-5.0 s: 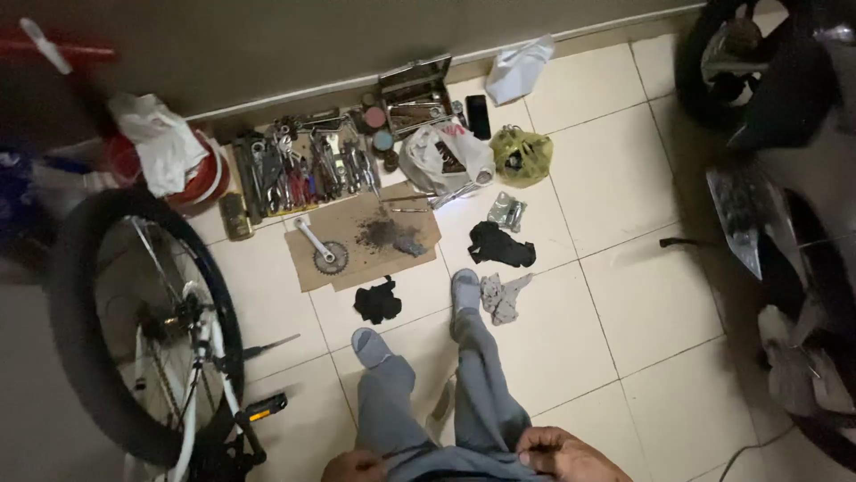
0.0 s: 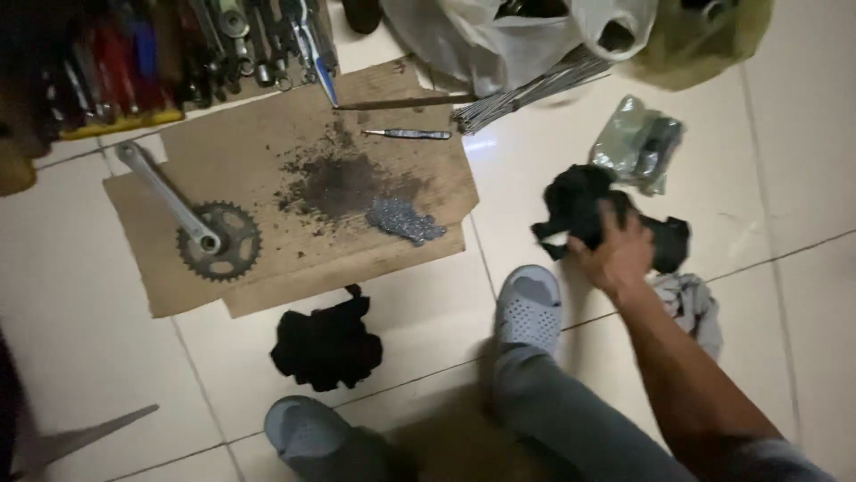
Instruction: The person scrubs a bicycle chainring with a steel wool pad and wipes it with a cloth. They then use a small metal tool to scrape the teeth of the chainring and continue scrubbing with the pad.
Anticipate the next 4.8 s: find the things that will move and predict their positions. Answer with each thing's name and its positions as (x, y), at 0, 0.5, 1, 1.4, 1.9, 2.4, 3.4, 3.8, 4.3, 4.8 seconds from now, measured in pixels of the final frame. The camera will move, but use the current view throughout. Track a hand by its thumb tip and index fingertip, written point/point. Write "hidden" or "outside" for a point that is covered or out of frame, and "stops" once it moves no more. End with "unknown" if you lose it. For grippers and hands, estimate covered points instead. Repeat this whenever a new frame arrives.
silver crank arm with chainring: (198, 226) (198, 226) (198, 226) (198, 226) (198, 226) (195, 228) (203, 265) stops
steel wool pad: (405, 221) (405, 221) (405, 221) (405, 221) (405, 221) (389, 220) (249, 263) (240, 221) (284, 221) (286, 264)
grey patterned cloth: (690, 308) (665, 307) (678, 229) stops
small black rag: (326, 345) (326, 345) (326, 345) (326, 345) (369, 361) stops
large black cloth: (605, 218) (582, 226) (572, 218) (568, 210) stops
right hand: (575, 247)/(609, 202) (643, 305)/(685, 297) (527, 260)/(544, 227) (428, 363)/(415, 339) (430, 347)/(419, 317) (400, 251)/(394, 200) (277, 276)/(256, 249) (259, 240)/(250, 208) (300, 240)/(286, 212) (309, 265)/(291, 241)

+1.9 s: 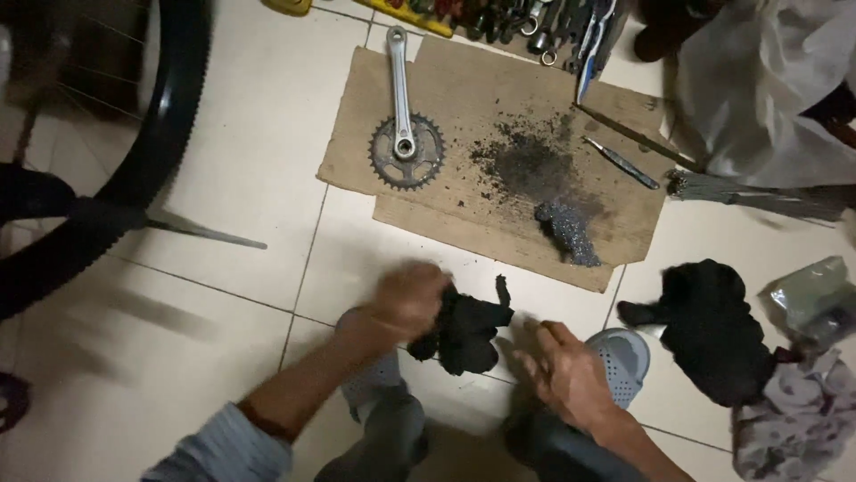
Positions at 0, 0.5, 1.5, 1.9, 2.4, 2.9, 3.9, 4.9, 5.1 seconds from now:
silver crank arm with chainring: (404, 131) (406, 128) (385, 161) stops
steel wool pad: (567, 233) (557, 225) (419, 183) (439, 146) (479, 169) (448, 204) (482, 140) (490, 227) (515, 169)
left hand: (430, 292)/(444, 282) (420, 130)/(392, 120) (396, 160)/(375, 167) (395, 163)/(373, 164) (395, 164)/(376, 166) (396, 165)/(376, 161) (393, 162)/(374, 170) (397, 164)/(377, 162) (392, 162)/(375, 159)
right hand: (525, 353)/(529, 321) (551, 256)/(573, 211) (432, 208)/(433, 176) (442, 170)/(455, 140) (480, 192)/(487, 163) (465, 217)/(468, 188) (476, 166)/(489, 134) (514, 264)/(501, 225) (531, 206)/(526, 179)

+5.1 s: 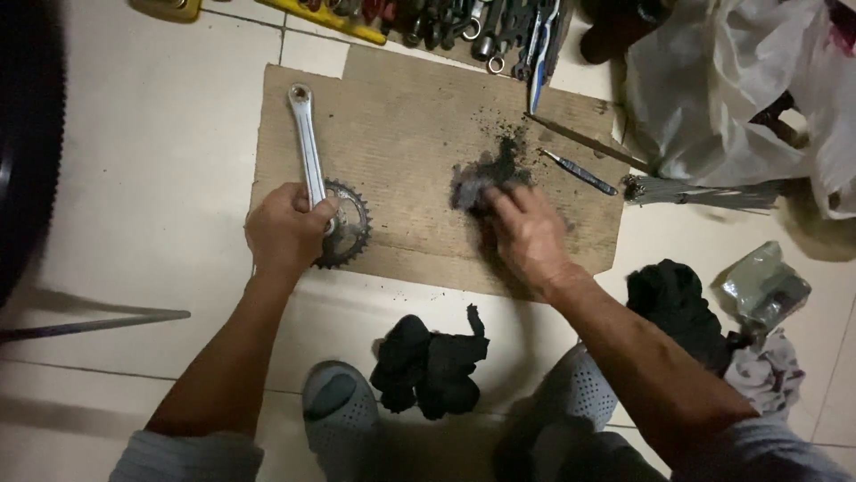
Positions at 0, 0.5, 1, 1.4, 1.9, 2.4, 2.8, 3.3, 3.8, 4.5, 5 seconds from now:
silver crank arm with chainring: (321, 198) (321, 195) (317, 196) (321, 198) (234, 190) (231, 208) (258, 221) (287, 219) (282, 216) (281, 219) (324, 208)
steel wool pad: (472, 191) (464, 200) (435, 195) (456, 212) (335, 231) (349, 211) (378, 199) (334, 128) (432, 123) (379, 212) (506, 193)
left hand: (334, 201)/(312, 196) (333, 200)/(311, 194) (333, 198)/(311, 195) (332, 201)/(314, 203) (246, 198)/(229, 189) (242, 212)/(227, 210) (269, 221)/(252, 219) (294, 224)/(278, 229) (293, 227)/(274, 237) (292, 229)/(274, 233) (331, 211)/(310, 217)
right hand: (495, 231)/(486, 203) (475, 231)/(476, 204) (450, 219)/(456, 192) (479, 234)/(472, 205) (357, 255)/(355, 221) (370, 243)/(365, 215) (387, 230)/(388, 206) (348, 156)/(352, 122) (433, 158)/(442, 121) (392, 231)/(387, 207) (496, 203)/(517, 182)

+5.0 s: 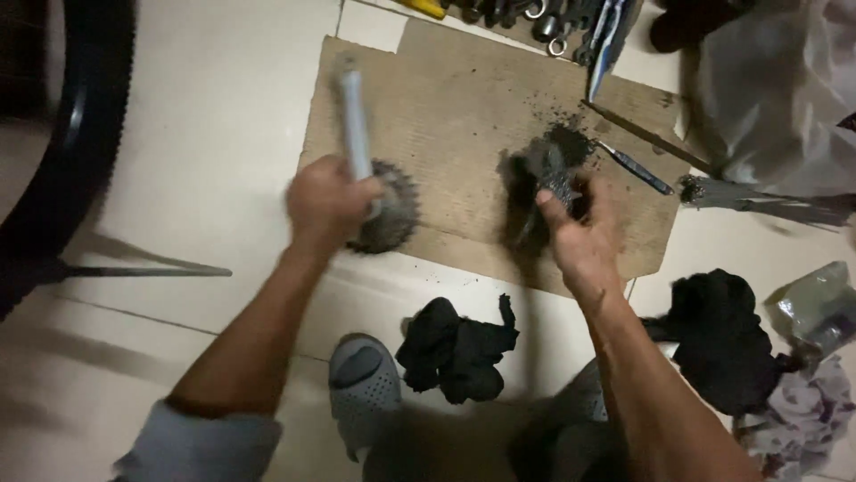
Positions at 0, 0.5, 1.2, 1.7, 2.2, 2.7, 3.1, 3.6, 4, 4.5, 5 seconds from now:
silver crank arm with chainring: (366, 181) (443, 188) stops
steel wool pad: (554, 181) (476, 228) (502, 225) (468, 219) (473, 204) (461, 226) (479, 200) (469, 208) (475, 213) (472, 207) (468, 194)
left hand: (373, 184)/(352, 189) (467, 192)/(436, 190) (464, 190)/(431, 175) (462, 187)/(429, 174) (466, 195)/(431, 179) (466, 191)/(432, 176) (458, 200)/(425, 162) (461, 222)/(429, 164) stops
right hand: (542, 189)/(567, 170) (473, 248)/(476, 223) (490, 247)/(506, 211) (471, 245)/(461, 208) (471, 238)/(469, 206) (456, 247)/(465, 203) (486, 216)/(505, 181) (473, 233)/(468, 200) (484, 259)/(468, 210) (475, 248)/(460, 210) (469, 221)/(459, 195)

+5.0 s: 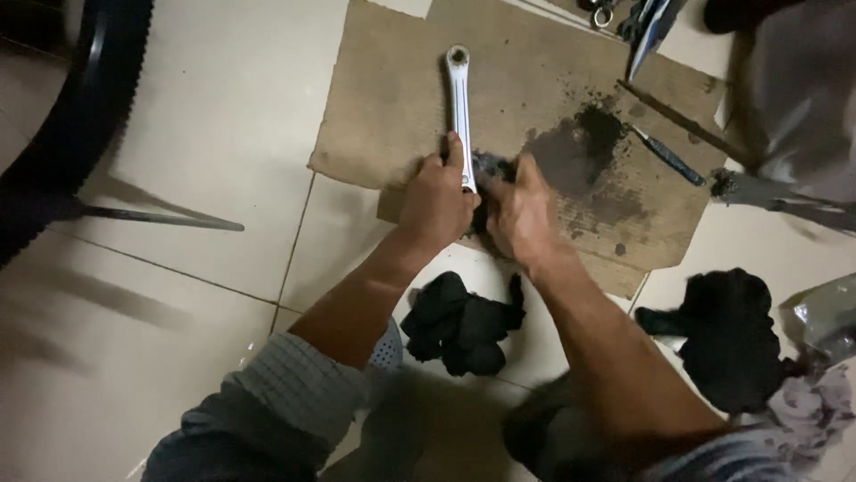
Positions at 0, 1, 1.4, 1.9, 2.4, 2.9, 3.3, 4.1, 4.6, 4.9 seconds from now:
steel wool pad: (491, 173) (493, 180) (494, 208) (488, 166) (488, 188) (488, 186) (490, 160) (511, 216) (490, 184) (493, 182)
right hand: (489, 201)/(481, 173) (488, 203)/(480, 189) (488, 218)/(484, 205) (485, 197)/(473, 179) (490, 211)/(474, 191) (489, 209)/(477, 194) (495, 188)/(481, 170) (498, 232)/(508, 198) (491, 191)/(500, 181) (494, 188)/(504, 183)

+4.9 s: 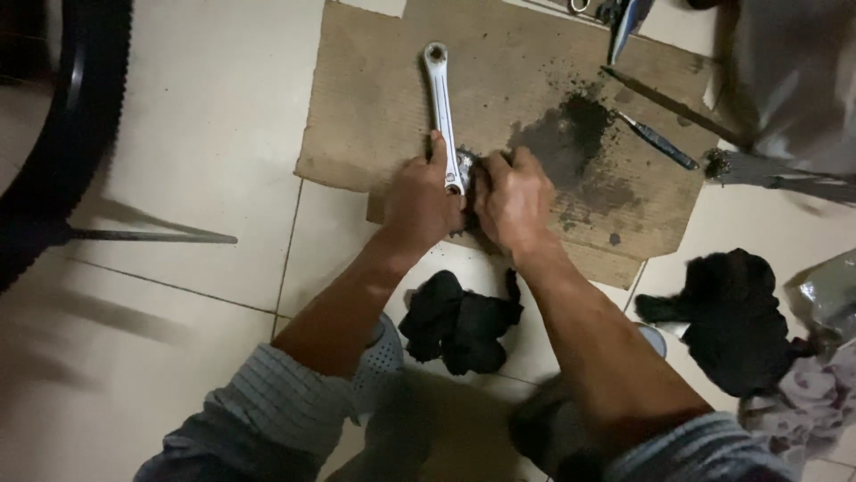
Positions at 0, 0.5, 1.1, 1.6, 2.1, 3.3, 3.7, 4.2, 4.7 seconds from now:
steel wool pad: (481, 175) (474, 161) (472, 158) (517, 212) (513, 220) (486, 191) (483, 188) (483, 195) (485, 170)
left hand: (457, 198)/(437, 134) (453, 196)/(436, 134) (457, 198)/(438, 133) (458, 199)/(439, 131) (443, 185)/(465, 173) (451, 186)/(460, 168) (454, 194)/(455, 174) stops
right hand: (483, 181)/(493, 176) (469, 163)/(479, 159) (473, 169)/(475, 159) (500, 217)/(516, 197) (510, 245)/(508, 208) (479, 198)/(495, 171) (478, 205)/(481, 179) (486, 203)/(489, 186) (485, 185)/(489, 175)

